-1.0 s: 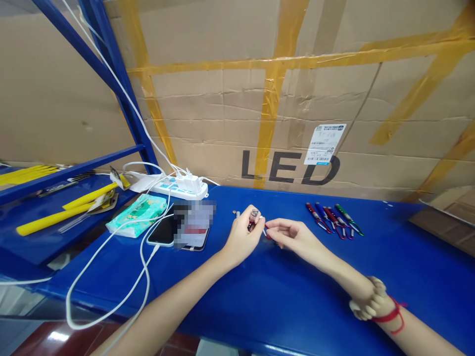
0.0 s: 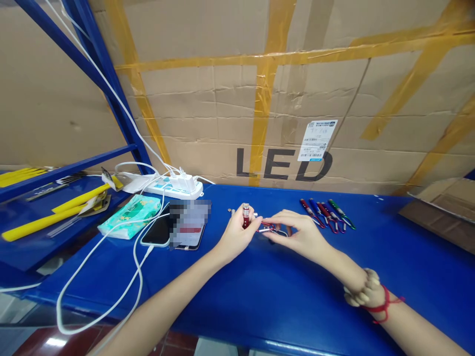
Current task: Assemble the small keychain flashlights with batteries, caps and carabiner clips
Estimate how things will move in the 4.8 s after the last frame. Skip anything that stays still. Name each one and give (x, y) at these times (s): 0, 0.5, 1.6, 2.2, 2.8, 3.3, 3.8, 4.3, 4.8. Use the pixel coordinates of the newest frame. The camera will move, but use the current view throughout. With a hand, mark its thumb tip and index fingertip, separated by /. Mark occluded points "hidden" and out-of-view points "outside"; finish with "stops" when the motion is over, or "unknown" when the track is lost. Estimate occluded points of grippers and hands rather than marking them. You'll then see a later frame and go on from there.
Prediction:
red flashlight body: (246, 218) (248, 219) (254, 224) (260, 234) (259, 235) (257, 229) (265, 224) (259, 221) (257, 227)
red carabiner clip with cap: (273, 226) hidden hidden (269, 219) (268, 222) (268, 219) (271, 215) (269, 216) (271, 228)
left hand: (263, 215)/(252, 219) (260, 219)/(250, 225) (264, 222)/(256, 233) (267, 238)/(261, 241) (266, 234)/(254, 246) (264, 228)/(259, 237) (265, 226)/(264, 229) (261, 222)/(262, 224) (260, 229)/(262, 226)
right hand: (267, 232)/(261, 223) (265, 235)/(260, 233) (266, 238)/(257, 239) (276, 224)/(267, 216) (272, 225)/(268, 218) (276, 221)/(271, 217) (277, 220)/(271, 215) (272, 221)/(269, 215) (262, 226)/(257, 215)

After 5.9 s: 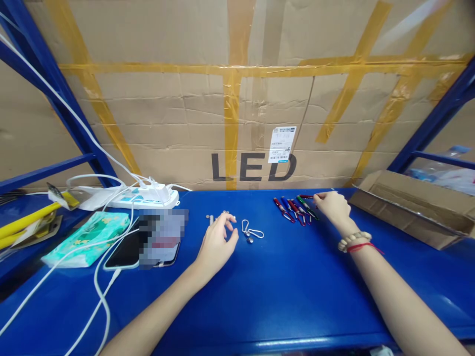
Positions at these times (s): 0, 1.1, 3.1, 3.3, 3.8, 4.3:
red flashlight body: (307, 197) (304, 200) (311, 202) (312, 208) hidden hidden
left hand: (234, 230)/(236, 223) (225, 225)/(230, 223) (218, 219)/(225, 215) (216, 216)/(222, 214) (215, 215)/(221, 212) (205, 209)/(212, 205)
right hand: (315, 197)/(313, 199) (311, 206)/(307, 202) (315, 207)/(310, 205) (316, 211)/(310, 207) (312, 212)/(310, 210) (307, 213)/(310, 207)

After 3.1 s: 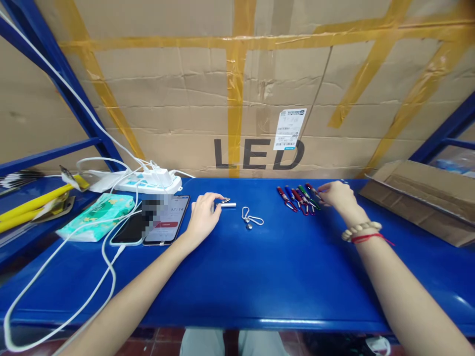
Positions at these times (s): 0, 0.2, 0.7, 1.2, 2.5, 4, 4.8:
silver flashlight body: (228, 205) (228, 205) (228, 205) (228, 205) (228, 205) (232, 205) (221, 193)
left hand: (217, 205)/(224, 201) (215, 202)/(221, 200) (213, 200)/(220, 197) (203, 194)/(211, 191) (220, 203)/(225, 202) (229, 208)/(231, 204) (220, 197)/(220, 194)
right hand: (320, 197)/(315, 195) (321, 202)/(315, 198) (316, 203)/(314, 201) (310, 203)/(314, 197) (309, 181)/(307, 178) (255, 207)/(250, 206) (234, 213)/(232, 199)

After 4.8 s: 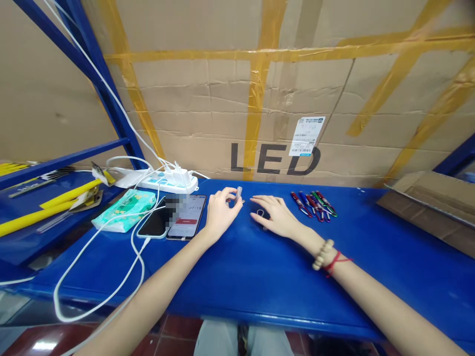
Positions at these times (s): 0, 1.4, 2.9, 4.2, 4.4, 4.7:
silver flashlight body: (238, 194) (245, 202) (253, 214) (254, 218) stops
left hand: (239, 198)/(239, 195) (248, 206)/(246, 203) (255, 216)/(259, 214) (255, 219)/(259, 218) stops
right hand: (251, 214)/(249, 201) (248, 227)/(248, 222) (263, 214)/(258, 213) (266, 217)/(261, 218) (264, 220)/(259, 219) (264, 222)/(260, 222)

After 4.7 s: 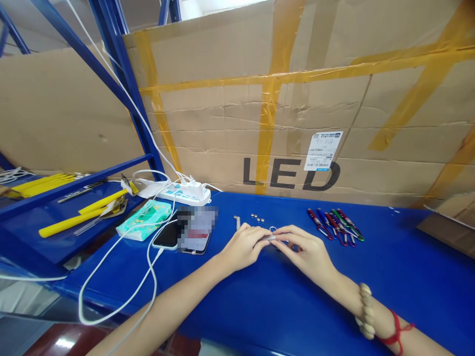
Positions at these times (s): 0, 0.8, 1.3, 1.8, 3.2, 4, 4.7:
silver flashlight body: (269, 237) (247, 215) (253, 220) (264, 240) (262, 242) stops
left hand: (269, 240)/(273, 240) (253, 219)/(251, 216) (258, 231)/(257, 219) (268, 245)/(264, 244) (272, 244)/(259, 252) (273, 248)/(264, 251) (273, 245)/(262, 254)

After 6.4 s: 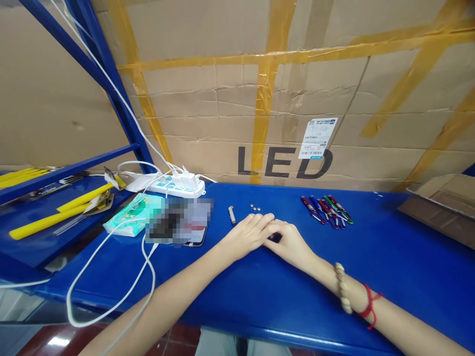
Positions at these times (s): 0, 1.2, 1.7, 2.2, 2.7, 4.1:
silver flashlight body: hidden (260, 237) (260, 237) (261, 237) (260, 237) (244, 216)
left hand: (264, 229)/(275, 223) (264, 238)/(253, 248) (265, 237)/(254, 246) (269, 238)/(256, 245) (266, 241)/(254, 247) (250, 208)/(238, 223)
right hand: (260, 235)/(260, 238) (270, 238)/(266, 235) (270, 237)/(264, 236) (269, 241)/(267, 238) (268, 238)/(265, 238) (271, 233)/(268, 234)

